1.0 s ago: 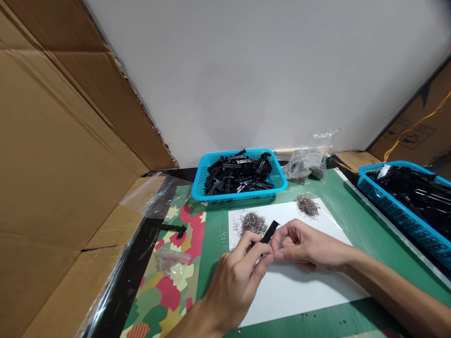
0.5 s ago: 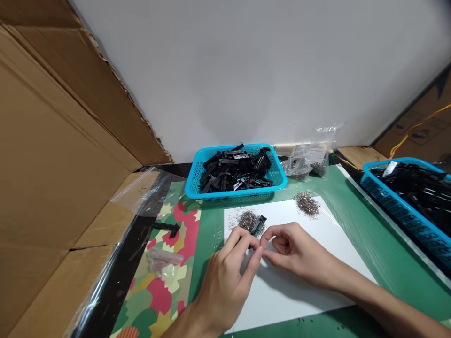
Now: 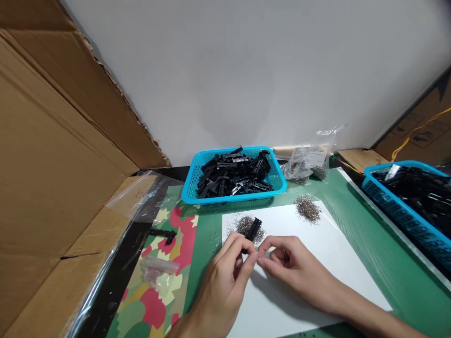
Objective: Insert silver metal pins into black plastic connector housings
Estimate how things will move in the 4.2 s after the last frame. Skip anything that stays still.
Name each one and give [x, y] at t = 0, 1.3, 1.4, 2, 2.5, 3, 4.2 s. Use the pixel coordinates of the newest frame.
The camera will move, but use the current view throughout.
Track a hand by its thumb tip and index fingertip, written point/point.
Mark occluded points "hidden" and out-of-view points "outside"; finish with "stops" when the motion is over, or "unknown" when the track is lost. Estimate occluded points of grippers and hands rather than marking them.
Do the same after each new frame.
black plastic connector housing: [252, 233] [276, 264] [275, 264] [275, 263] [278, 265] [282, 269] [280, 268]
left hand: [254, 250]/[255, 264] [276, 279]/[283, 269] [277, 281]/[281, 267] [274, 276]/[281, 262] [276, 278]/[285, 267] [287, 289]/[288, 270] [284, 290]/[288, 269]
right hand: [255, 258]/[260, 267] [282, 251]/[287, 260] [281, 251]/[287, 262] [280, 245]/[291, 260] [297, 198]/[304, 237] [293, 203]/[306, 234] [303, 201]/[313, 234]

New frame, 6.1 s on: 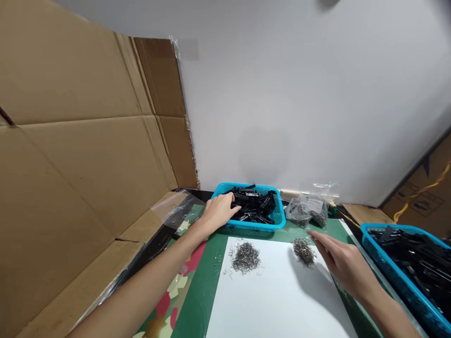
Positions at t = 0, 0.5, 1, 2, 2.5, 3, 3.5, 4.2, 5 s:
black plastic connector housing: hidden hidden hidden hidden hidden hidden [259, 245] [256, 267] [253, 263]
silver metal pin: hidden hidden hidden hidden hidden [287, 245] [290, 246] [275, 264] [271, 267]
left hand: [238, 205]/[233, 200] [241, 199]/[238, 197] [240, 209]/[241, 212] [252, 199]/[252, 199] [255, 214]/[250, 211] [258, 210]/[257, 205] [264, 260]/[262, 244] [261, 270]/[260, 274] [259, 264]/[260, 271]
right hand: [315, 242]/[303, 234] [270, 265]/[267, 270] [269, 265]/[268, 271] [269, 261]/[267, 266] [270, 256]/[271, 264] [277, 241]/[277, 249] [282, 242]/[284, 251] [261, 267]/[262, 278] [262, 265]/[264, 275]

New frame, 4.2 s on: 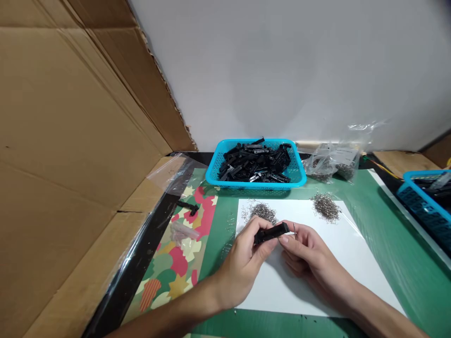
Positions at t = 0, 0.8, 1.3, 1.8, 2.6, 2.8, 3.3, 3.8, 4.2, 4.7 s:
black plastic connector housing: [271, 233] [266, 228] [267, 229] [277, 232] [283, 231] [284, 231] [290, 236] [289, 243] [294, 253] [290, 259]
small metal-tipped hand tool: hidden hidden hidden [331, 246] [308, 271] [307, 262] [308, 256] [309, 249] [309, 244] [290, 253]
left hand: [278, 237]/[276, 239] [274, 230]/[275, 234] [275, 232]/[276, 235] [271, 235]/[289, 222] [281, 247]/[293, 242] [280, 245]/[295, 249] [280, 247]/[288, 230] [279, 250]/[279, 243] [286, 262]/[288, 256] [287, 263]/[289, 260]
right hand: [278, 235]/[278, 242] [278, 231]/[279, 237] [280, 231]/[280, 242] [298, 234]/[297, 236] [298, 251]/[283, 256] [292, 250]/[283, 252] [302, 238]/[288, 246] [299, 239]/[294, 246] [308, 219]/[303, 248] [279, 224]/[295, 255]

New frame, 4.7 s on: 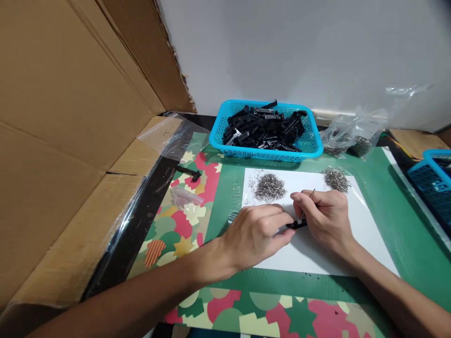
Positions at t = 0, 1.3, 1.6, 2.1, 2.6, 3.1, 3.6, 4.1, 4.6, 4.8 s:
black plastic connector housing: [296, 225] [281, 194] [282, 184] [282, 186] [283, 188] [284, 188] [285, 189] [288, 192] [289, 192] [291, 196]
small metal-tipped hand tool: [300, 219] [355, 176] [364, 180] [342, 187] [334, 197] [337, 197] [333, 193] [326, 208] [328, 214] hidden
left hand: [293, 229]/[294, 226] [276, 203]/[275, 196] [276, 201]/[285, 199] [273, 204]/[289, 207] [276, 207]/[290, 209] [277, 206]/[288, 210] [276, 207]/[289, 211] [283, 211]/[290, 214] [289, 209]/[292, 218] [292, 210]/[294, 223]
right hand: [292, 190]/[304, 221] [390, 149]/[355, 169] [342, 170]/[337, 183] [326, 185]/[322, 187] [318, 194]/[314, 199] [315, 197]/[313, 201] [309, 192]/[309, 199] [295, 207]/[295, 214] [295, 209]/[294, 210] [296, 214]/[297, 218]

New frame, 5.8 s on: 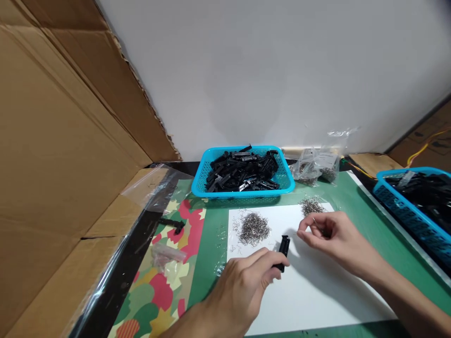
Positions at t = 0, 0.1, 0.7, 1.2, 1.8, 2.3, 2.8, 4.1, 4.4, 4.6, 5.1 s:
black plastic connector housing: [283, 253] [284, 259] [287, 263] [286, 261] [289, 266] [292, 271] [293, 270] [333, 249] hidden hidden hidden
left hand: [273, 271]/[288, 271] [272, 276]/[290, 278] [275, 280]/[293, 279] [274, 276]/[295, 277] [277, 279]/[296, 282] [281, 286]/[296, 280] [281, 287]/[297, 285] [342, 280]/[338, 273] outside outside [416, 153]/[408, 146]
right hand: [297, 232]/[303, 242] [298, 237]/[306, 247] [295, 247]/[299, 254] [291, 246]/[307, 260] [317, 210]/[295, 217] [319, 212]/[313, 255] [308, 215]/[308, 255] [301, 191]/[289, 220] unknown

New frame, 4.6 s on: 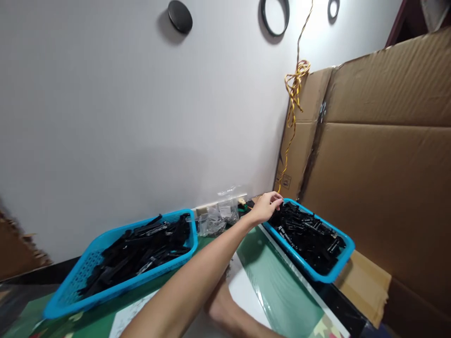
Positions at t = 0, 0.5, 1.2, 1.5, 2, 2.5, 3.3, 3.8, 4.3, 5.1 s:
black plastic connector housing: hidden hidden hidden hidden [166, 235] outside outside outside outside outside
left hand: [289, 204]/[286, 198] [276, 202]/[274, 197] [160, 256]/[159, 247] [182, 245]/[181, 236] [171, 241]/[170, 239] outside outside outside outside outside
right hand: [192, 259]/[180, 265] [186, 266]/[184, 270] [204, 277]/[210, 327] [207, 283]/[212, 335] [201, 284]/[219, 318] outside outside outside outside outside

